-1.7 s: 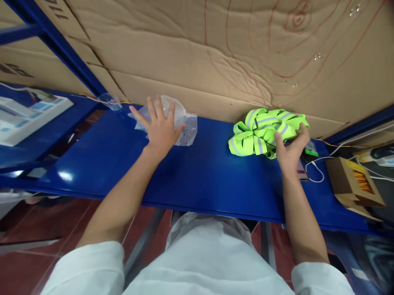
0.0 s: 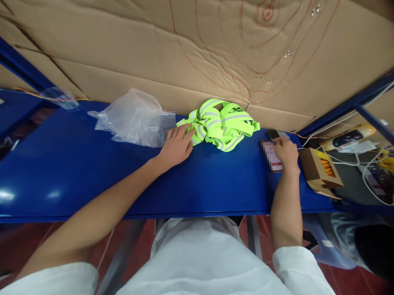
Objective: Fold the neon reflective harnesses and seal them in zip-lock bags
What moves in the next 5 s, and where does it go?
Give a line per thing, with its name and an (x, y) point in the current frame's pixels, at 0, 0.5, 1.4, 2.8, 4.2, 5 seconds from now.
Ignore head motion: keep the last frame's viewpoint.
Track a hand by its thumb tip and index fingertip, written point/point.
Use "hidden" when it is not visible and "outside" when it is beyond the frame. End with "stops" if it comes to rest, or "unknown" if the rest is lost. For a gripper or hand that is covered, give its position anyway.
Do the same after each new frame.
neon reflective harness with black buckles: hidden hidden hidden (204, 150) (202, 161) (214, 173)
left hand: (192, 142)/(196, 132) (192, 141)/(196, 131) (195, 142)/(191, 141) (191, 131)/(195, 128) (188, 126)/(192, 128) (203, 139)/(207, 144)
right hand: (279, 142)/(275, 140) (271, 131)/(268, 126) (277, 146)/(276, 138) (232, 147)/(237, 130) (215, 164)/(211, 154) (216, 157)/(218, 146)

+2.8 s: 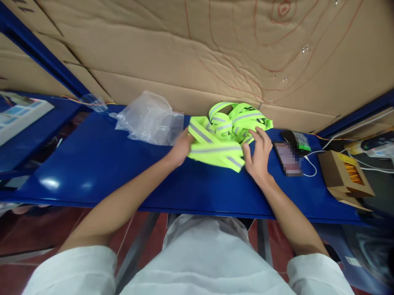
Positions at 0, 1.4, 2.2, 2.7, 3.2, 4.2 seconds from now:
neon reflective harness with black buckles: (214, 150) (212, 161) (224, 173) (223, 176) (223, 182) (222, 182)
left hand: (202, 131)/(206, 129) (200, 127)/(203, 128) (214, 139)/(218, 145) (220, 150)/(217, 141) (213, 140)/(212, 158) (215, 160)/(222, 145)
right hand: (243, 148)/(248, 130) (225, 164)/(222, 155) (226, 158)/(229, 146) (231, 151)/(231, 146) (232, 149)/(239, 157) (238, 152)/(243, 136)

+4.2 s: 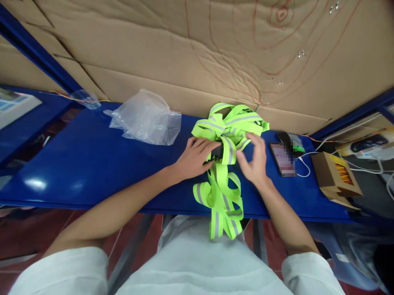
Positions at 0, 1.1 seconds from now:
neon reflective harness with black buckles: (219, 182) (214, 188)
right hand: (236, 152)/(240, 136) (216, 163)/(218, 146)

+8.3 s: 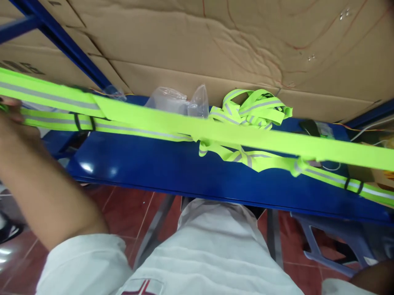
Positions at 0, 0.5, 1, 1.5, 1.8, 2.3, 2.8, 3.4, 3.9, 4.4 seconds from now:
neon reflective harness with black buckles: hidden hidden (224, 166) (221, 161) (221, 161) (220, 159) (221, 156) (225, 160) stops

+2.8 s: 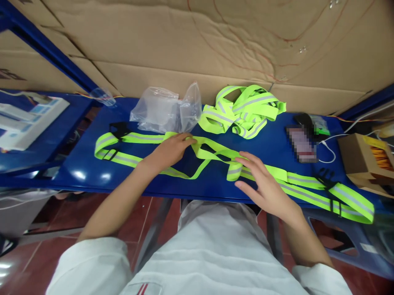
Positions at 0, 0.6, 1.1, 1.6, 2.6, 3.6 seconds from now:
neon reflective harness with black buckles: (217, 156) (222, 160) (222, 163) (224, 161) (228, 162) (232, 172)
left hand: (186, 145)/(198, 143) (193, 148)/(200, 151) (192, 159)/(197, 160) (196, 155)/(198, 157) (238, 162)/(245, 162) (247, 175)/(253, 162)
right hand: (239, 182)/(235, 161) (241, 183)/(238, 163) (243, 180)/(239, 164) (248, 172)/(249, 159) (251, 174)/(258, 153) (272, 164)/(267, 167)

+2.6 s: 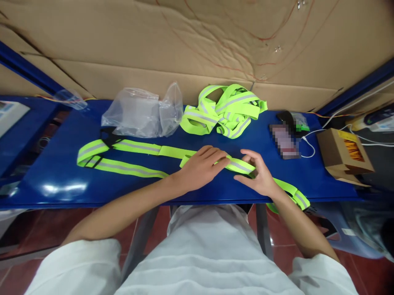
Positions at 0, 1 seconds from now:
neon reflective harness with black buckles: (212, 164) (216, 173)
left hand: (221, 164)/(228, 162) (228, 177)/(236, 163)
right hand: (235, 174)/(241, 153) (254, 163)/(251, 166)

